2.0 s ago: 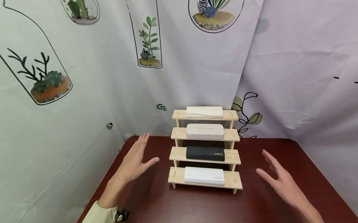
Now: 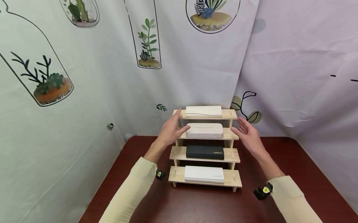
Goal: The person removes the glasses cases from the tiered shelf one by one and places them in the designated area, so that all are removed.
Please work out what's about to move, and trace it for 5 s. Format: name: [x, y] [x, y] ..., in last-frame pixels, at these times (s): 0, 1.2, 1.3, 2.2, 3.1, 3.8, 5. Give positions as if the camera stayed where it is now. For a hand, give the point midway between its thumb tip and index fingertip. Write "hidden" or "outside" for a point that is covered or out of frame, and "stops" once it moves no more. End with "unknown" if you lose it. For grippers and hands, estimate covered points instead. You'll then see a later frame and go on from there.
slim cream glasses case with curved flap: [204, 111] [204, 111] [204, 111] [204, 111] hidden [205, 111] [196, 112]
left hand: [182, 117] [188, 111] stops
right hand: [235, 123] [231, 114] [231, 114] stops

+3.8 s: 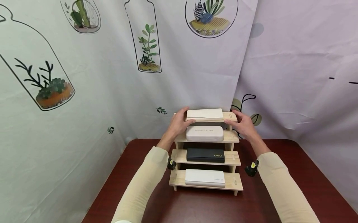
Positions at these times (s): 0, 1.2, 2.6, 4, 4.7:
slim cream glasses case with curved flap: [205, 114] [196, 115] [169, 116] [149, 127] [151, 139]
left hand: [190, 113] [180, 114] [153, 118] [133, 130] [135, 142]

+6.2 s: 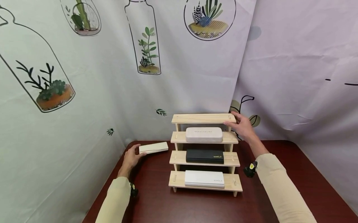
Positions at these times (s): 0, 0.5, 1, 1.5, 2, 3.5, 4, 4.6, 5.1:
left hand: [139, 150] [139, 151] [139, 151] [139, 152] [139, 152] [137, 151] [135, 146] [135, 138] [139, 134]

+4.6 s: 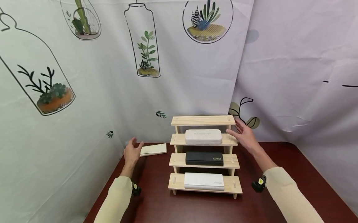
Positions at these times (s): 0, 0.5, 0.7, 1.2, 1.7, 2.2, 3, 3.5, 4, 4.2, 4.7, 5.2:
left hand: [134, 141] [138, 136] [140, 134] [150, 129] [164, 130] [174, 131] [186, 135] stops
right hand: [231, 125] [231, 133] [230, 135] [230, 137] stops

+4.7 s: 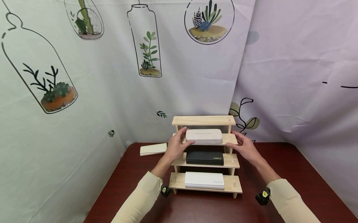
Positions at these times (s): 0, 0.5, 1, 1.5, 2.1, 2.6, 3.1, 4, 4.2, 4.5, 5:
rounded pale pink glasses case: [204, 136] [203, 137] [203, 136] [201, 136] [198, 136] [192, 136] [184, 136] [166, 137] [162, 138] [158, 139] [153, 140]
left hand: [188, 135] [188, 135] [187, 135] [185, 135] [182, 135] [176, 135] [168, 136] [148, 139] [145, 140] [140, 142] [135, 143]

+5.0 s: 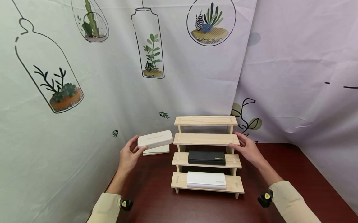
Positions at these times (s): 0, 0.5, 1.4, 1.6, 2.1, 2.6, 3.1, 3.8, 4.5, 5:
rounded pale pink glasses case: [156, 139] [154, 144] [156, 154] [156, 155] stops
left hand: [138, 143] [137, 148] [140, 155] [140, 156] [141, 158] [141, 159] [141, 159] [141, 158] [140, 158] [139, 154]

